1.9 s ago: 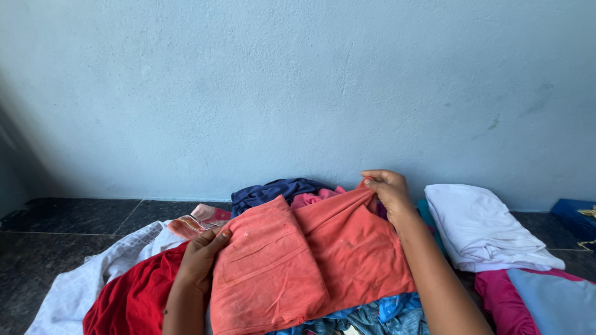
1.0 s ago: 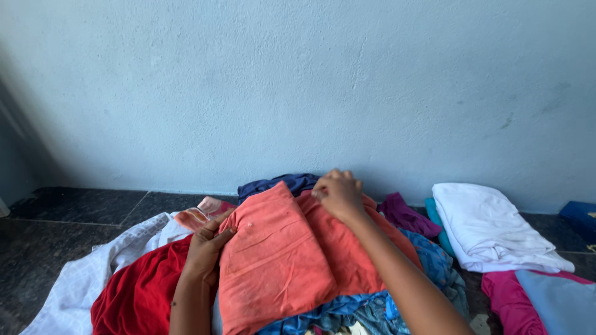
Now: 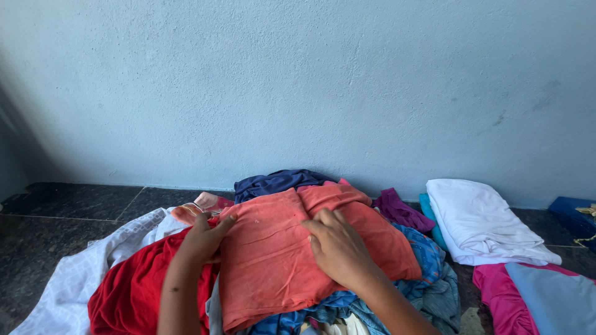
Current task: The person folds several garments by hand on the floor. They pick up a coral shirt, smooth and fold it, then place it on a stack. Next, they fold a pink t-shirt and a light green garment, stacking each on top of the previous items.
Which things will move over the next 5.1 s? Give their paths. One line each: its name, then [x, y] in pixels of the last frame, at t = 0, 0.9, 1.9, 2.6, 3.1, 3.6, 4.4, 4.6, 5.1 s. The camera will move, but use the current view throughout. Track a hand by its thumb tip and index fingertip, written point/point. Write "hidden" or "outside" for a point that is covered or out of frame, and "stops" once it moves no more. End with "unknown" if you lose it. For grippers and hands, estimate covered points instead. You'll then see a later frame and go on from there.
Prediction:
coral shirt: [303, 251] [332, 229] [308, 230] [303, 227] [302, 230] [322, 212] [370, 212] [368, 207] [345, 248]
left hand: [232, 220]/[208, 221] [285, 206]/[284, 215] [269, 213]/[274, 217] [287, 236]/[274, 206] [284, 245]/[270, 207] [307, 210]/[297, 185] [320, 209]/[333, 206] [307, 215]/[294, 202] [288, 174]/[294, 192]
right hand: [312, 240]/[306, 225] [363, 188]/[331, 193] [333, 199]/[346, 182] [315, 247]/[309, 206] [338, 279]/[315, 264] [318, 245]/[321, 191] [418, 206]/[394, 151] [420, 210]/[393, 153] [396, 229]/[363, 183]

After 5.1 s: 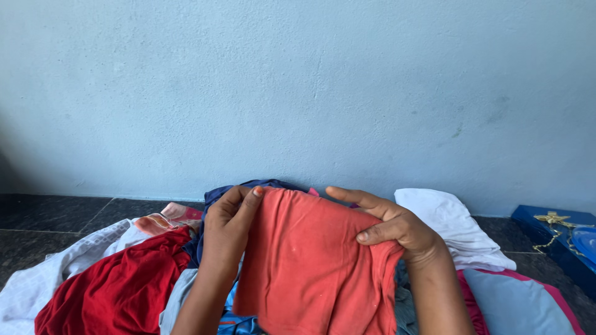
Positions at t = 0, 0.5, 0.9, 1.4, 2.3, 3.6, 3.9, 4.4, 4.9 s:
coral shirt: [315, 261] [314, 262] [309, 261] [331, 281] [287, 250] [260, 270] [256, 271] [226, 281] [260, 270]
left hand: [258, 187]/[265, 205] [263, 194]/[244, 205] [238, 193]/[229, 208] [327, 246]/[304, 194] [264, 227]/[263, 213] [226, 243]/[213, 239] [225, 244]/[212, 238] [220, 240]/[214, 236] [222, 242]/[213, 243]
right hand: [363, 241]/[333, 195] [356, 243]/[328, 201] [354, 244]/[326, 210] [353, 253]/[325, 219] [331, 211]/[319, 193] [291, 238]/[301, 247] [285, 240]/[278, 236] [242, 304]/[238, 257] [284, 239]/[290, 208]

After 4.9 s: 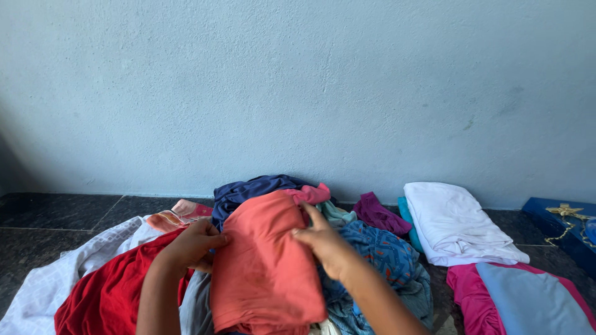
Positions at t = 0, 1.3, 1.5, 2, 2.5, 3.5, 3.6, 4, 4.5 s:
coral shirt: [267, 263] [356, 197] [344, 208] [342, 210] [360, 204] [461, 200] stops
pink printed t-shirt: [309, 195] [309, 195] [309, 195] [309, 195] [309, 195] [305, 207] [311, 196] [318, 157] hidden
left hand: [228, 236]/[219, 237] [334, 210]/[305, 177] [325, 222]/[301, 186] [346, 206]/[324, 175] [348, 199]/[324, 170] [284, 222]/[275, 226] [295, 222]/[282, 228] [284, 174]/[281, 185] [273, 173]/[278, 170]
right hand: [291, 233]/[295, 201] [373, 172]/[375, 161] [364, 180]/[369, 180] [337, 192]/[342, 171] [351, 184]/[353, 172] [336, 192]/[336, 189] [341, 176]/[336, 175] [382, 141]/[380, 132] [337, 184]/[339, 152]

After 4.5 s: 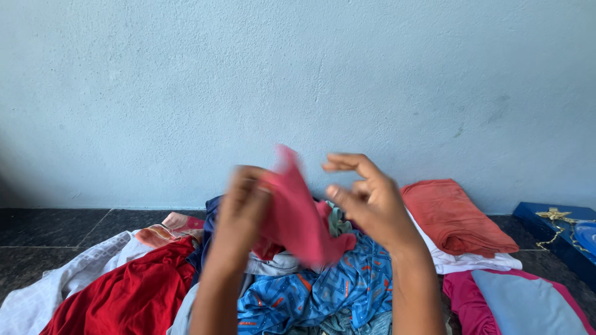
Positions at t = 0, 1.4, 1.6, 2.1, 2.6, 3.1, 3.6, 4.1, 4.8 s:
pink printed t-shirt: [300, 216] [338, 228] [341, 234] [339, 238] [353, 219] [318, 218] [316, 267] [325, 245] [324, 257]
left hand: [268, 187]/[273, 184] [316, 201]/[310, 195] [322, 210]/[307, 199] [310, 196]/[307, 191] [291, 235]/[294, 217] [222, 187]/[219, 174] [235, 239]/[256, 235] [284, 207]/[280, 176] [290, 205]/[290, 179]
right hand: [332, 197]/[333, 164] [333, 198]/[343, 161] [325, 207]/[319, 185] [319, 213]/[325, 166] [357, 158]/[362, 157] [394, 154]/[417, 154] [398, 201]/[405, 200] [341, 183]/[330, 168] [326, 206]/[304, 190]

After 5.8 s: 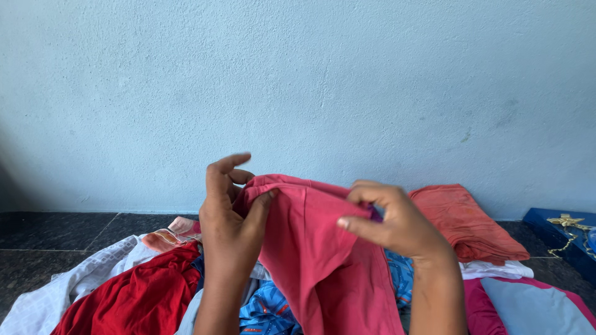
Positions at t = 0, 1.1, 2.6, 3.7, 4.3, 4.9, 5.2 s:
pink printed t-shirt: [326, 256] [335, 270] [264, 249] [312, 276] [266, 239] [258, 221] [250, 231]
left hand: [268, 192]/[248, 163] [293, 219]/[293, 204] [218, 193]/[214, 182] [295, 231]/[296, 223] [256, 189]/[247, 183] [232, 187]/[225, 177] [211, 185]/[202, 182]
right hand: [341, 222]/[350, 217] [329, 209]/[324, 202] [268, 237]/[278, 229] [302, 214]/[300, 212] [290, 257]/[291, 229] [309, 214]/[305, 207] [311, 225]/[312, 218]

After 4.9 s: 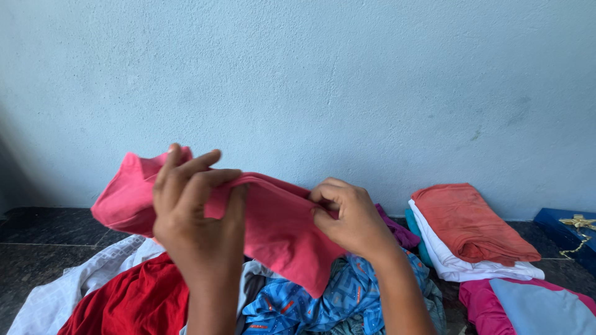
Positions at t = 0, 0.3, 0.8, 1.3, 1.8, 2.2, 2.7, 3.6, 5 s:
pink printed t-shirt: [265, 219] [257, 228] [302, 237] [302, 247] [327, 239] [324, 254] [304, 243] [268, 224] [313, 244]
left hand: [240, 185]/[232, 174] [219, 183]/[210, 180] [265, 227]/[258, 214] [292, 247]/[288, 231] [282, 202]/[266, 194] [298, 200]/[307, 189] [263, 214]/[249, 181] [175, 186]/[174, 173] [221, 238]/[206, 237]
right hand: [316, 212]/[312, 205] [318, 223]/[318, 216] [390, 165]/[399, 159] [363, 179]/[377, 161] [342, 205]/[336, 161] [365, 210]/[358, 168] [341, 212]/[334, 171] [329, 255]/[329, 234] [266, 273]/[270, 241]

